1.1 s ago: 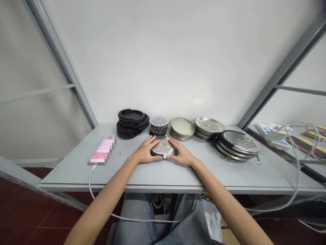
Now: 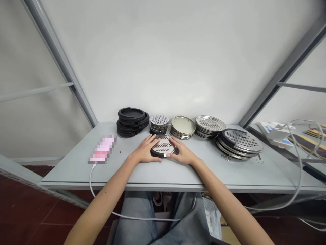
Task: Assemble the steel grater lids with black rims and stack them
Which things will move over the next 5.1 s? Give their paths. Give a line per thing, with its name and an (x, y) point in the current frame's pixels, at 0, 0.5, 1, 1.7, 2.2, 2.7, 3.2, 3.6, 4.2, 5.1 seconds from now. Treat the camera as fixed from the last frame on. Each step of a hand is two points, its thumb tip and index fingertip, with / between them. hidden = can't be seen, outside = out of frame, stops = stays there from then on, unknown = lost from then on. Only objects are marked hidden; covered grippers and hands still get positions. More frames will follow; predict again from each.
steel grater lid with black rim: (163, 146) (162, 144) (163, 141) (163, 146) (165, 142) (235, 130) (245, 134) (243, 136) stops
left hand: (161, 162)/(160, 139) (161, 154)/(159, 138) (160, 148)/(160, 138) (160, 152)/(162, 142) (154, 144)/(155, 134) (154, 141)/(156, 139) (154, 140)/(154, 133) (154, 139)/(155, 135) (154, 140)/(156, 140) (155, 142)/(157, 145)
right hand: (167, 156)/(168, 137) (167, 156)/(168, 138) (173, 143)/(172, 137) (168, 151)/(163, 144) (173, 149)/(166, 144) (241, 143)/(239, 134) (255, 139)/(252, 133) (248, 146)/(246, 137) (240, 144)/(243, 137) (243, 145)/(243, 137)

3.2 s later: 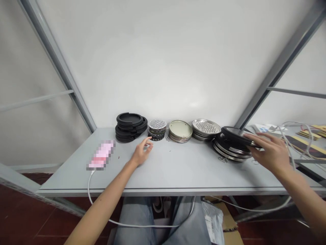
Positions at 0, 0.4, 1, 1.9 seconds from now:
left hand: (152, 145)/(152, 138) (152, 144)/(153, 139) (152, 145)/(154, 144) (153, 147)/(155, 149)
right hand: (249, 142)/(246, 136) (242, 149)/(240, 140) (236, 147)/(238, 140) (238, 148)/(238, 140)

